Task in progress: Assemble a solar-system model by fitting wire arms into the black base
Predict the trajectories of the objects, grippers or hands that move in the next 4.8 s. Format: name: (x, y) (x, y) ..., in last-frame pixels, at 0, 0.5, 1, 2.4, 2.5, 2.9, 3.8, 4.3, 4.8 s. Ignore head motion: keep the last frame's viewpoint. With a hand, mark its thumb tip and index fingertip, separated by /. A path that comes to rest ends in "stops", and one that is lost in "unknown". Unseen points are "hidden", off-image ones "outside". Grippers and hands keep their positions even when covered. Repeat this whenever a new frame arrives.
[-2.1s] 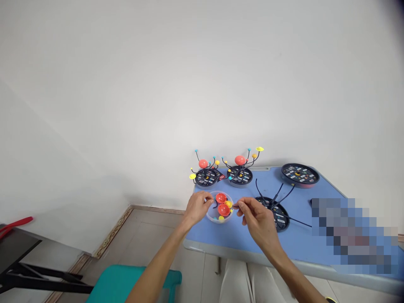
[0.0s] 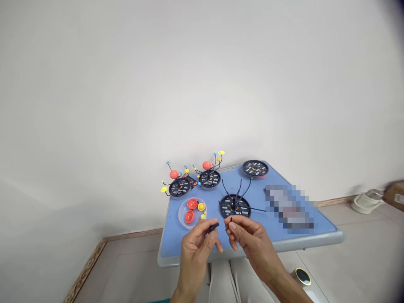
short bent black wire arm: (230, 221) (245, 228) (250, 218) (249, 224) (249, 224) (245, 228) (238, 194) (236, 196) (235, 198)
black plastic arm connector: (213, 227) (222, 231) (227, 232) (235, 228) (235, 228) (235, 231) (232, 196) stops
left hand: (215, 228)/(219, 222) (228, 234)/(224, 227) (228, 238)/(223, 226) (234, 230)/(233, 222) (234, 230)/(234, 222) (236, 234)/(238, 227) (229, 201)/(233, 197) (230, 201)/(233, 193) (230, 202)/(237, 202)
right hand: (230, 222)/(226, 223) (246, 227)/(241, 227) (252, 219)/(243, 222) (247, 224)/(243, 228) (246, 225)/(243, 230) (244, 226)/(242, 237) (240, 191)/(239, 193) (238, 195)/(236, 200) (241, 199)/(236, 204)

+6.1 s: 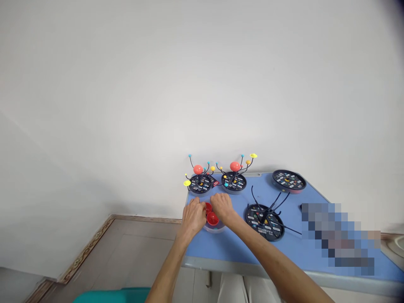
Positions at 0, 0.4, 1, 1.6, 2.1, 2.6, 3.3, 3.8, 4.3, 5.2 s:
short bent black wire arm: hidden (214, 196) (241, 207) (257, 222) (251, 228) (282, 243) (293, 237) (306, 258) (299, 259) (297, 257)
black plastic arm connector: hidden hidden hidden hidden (241, 234) (270, 249) (260, 247) (266, 256) (276, 266) (277, 263)
left hand: (201, 210)/(205, 213) (203, 215)/(205, 218) (209, 212)/(213, 214) (208, 210)/(213, 212) (248, 240)/(250, 225) (276, 263)/(271, 247) (259, 248)/(258, 244) (268, 258)/(267, 251) (276, 273)/(277, 261) (277, 267)/(275, 257)
right hand: (213, 203)/(213, 205) (217, 197)/(215, 198) (242, 210)/(242, 214) (263, 220)/(254, 219) (252, 234)/(247, 239) (286, 247)/(272, 246) (299, 243)/(284, 237) (325, 271)/(297, 253) (308, 253)/(293, 256) (303, 256)/(294, 261)

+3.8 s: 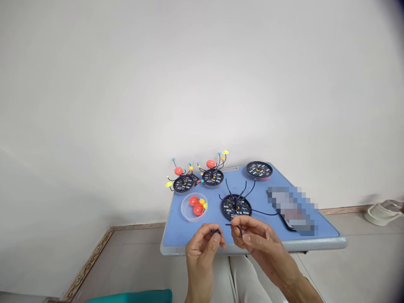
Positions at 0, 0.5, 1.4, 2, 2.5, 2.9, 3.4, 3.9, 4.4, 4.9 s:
short bent black wire arm: (235, 226) (235, 228) (235, 227) (233, 236) (243, 235) (238, 193) (235, 192) (235, 193) (234, 195) hidden
black plastic arm connector: (216, 231) (221, 237) (222, 235) (225, 240) (236, 233) (229, 193) (231, 194) (232, 195) (233, 196) hidden
left hand: (216, 232)/(219, 228) (220, 242)/(223, 233) (222, 237)/(223, 230) (226, 244)/(228, 239) (241, 233)/(244, 230) (227, 193)/(229, 189) (228, 198)/(232, 193) (230, 198)/(233, 192) (234, 198)/(237, 195) (233, 200)/(236, 199)
right hand: (242, 231)/(232, 224) (239, 222)/(234, 227) (236, 225)/(234, 231) (232, 230)/(232, 243) (244, 233)/(245, 241) (245, 194)/(240, 198) (242, 186)/(237, 191) (243, 189)/(238, 195) (240, 191)/(237, 198) (240, 191)/(239, 198)

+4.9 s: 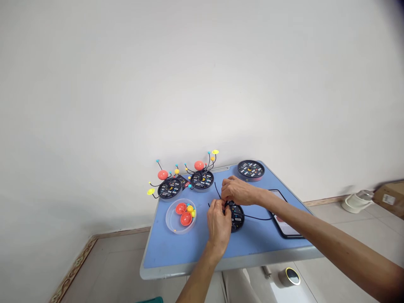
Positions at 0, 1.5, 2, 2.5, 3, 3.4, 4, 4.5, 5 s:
large golden-yellow planet piece: (190, 209) (190, 209) (186, 203) (233, 260) (243, 258) (244, 266) (248, 245) (242, 225) (236, 223)
left hand: (224, 206)/(228, 206) (179, 219)/(179, 218) (186, 209)/(189, 207) (236, 265)/(239, 257) (240, 267)/(245, 254) (239, 271)/(248, 259) (245, 253)/(251, 247) (234, 232)/(237, 222) (233, 230)/(242, 227)
right hand: (231, 196)/(230, 205) (215, 288)/outside (214, 279)/(213, 293) (240, 268)/(232, 256) (248, 263)/(239, 252) (242, 274)/(235, 260) (247, 250)/(239, 239) (242, 229)/(237, 219) (232, 228)/(233, 224)

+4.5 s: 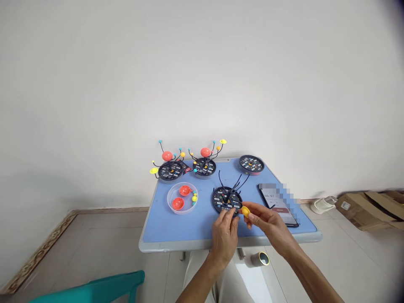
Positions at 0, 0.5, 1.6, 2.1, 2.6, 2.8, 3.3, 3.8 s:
large golden-yellow planet piece: (246, 211) (240, 208) (235, 212) (235, 209) (235, 206) stops
lemon-yellow planet piece: (194, 199) (194, 199) (194, 199) (204, 193) (216, 185) (223, 182) (295, 198) (282, 199)
left hand: (235, 216)/(238, 209) (235, 215)/(243, 213) (234, 215)/(241, 215) (224, 220)/(232, 221) (224, 224)/(233, 218) (233, 234)/(239, 227) (263, 211)/(260, 198) (268, 206)/(271, 206)
right hand: (248, 214)/(241, 205) (241, 212)/(236, 209) (236, 212)/(239, 218) (194, 201)/(193, 206) (187, 197)/(184, 200) (226, 178)/(216, 183) (301, 199)/(290, 191) (287, 199)/(278, 197)

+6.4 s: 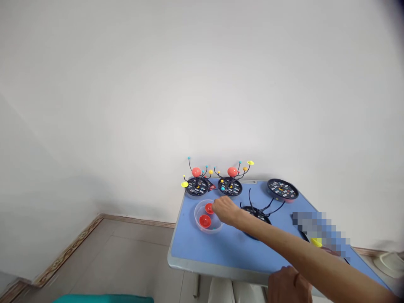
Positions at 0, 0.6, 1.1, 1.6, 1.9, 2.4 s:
small yellow-orange planet bead: hidden hidden hidden (300, 196) (295, 198) (288, 200)
left hand: (304, 290)/(307, 280) (299, 298)/(310, 297) (292, 264)/(303, 259) (294, 213)/(286, 201) (287, 208)/(283, 197) (282, 205)/(290, 209)
right hand: (209, 215)/(208, 215) (203, 211)/(201, 204) (246, 184)/(245, 185) (302, 197)/(294, 195) (297, 198)/(290, 196) (289, 200)/(284, 199)

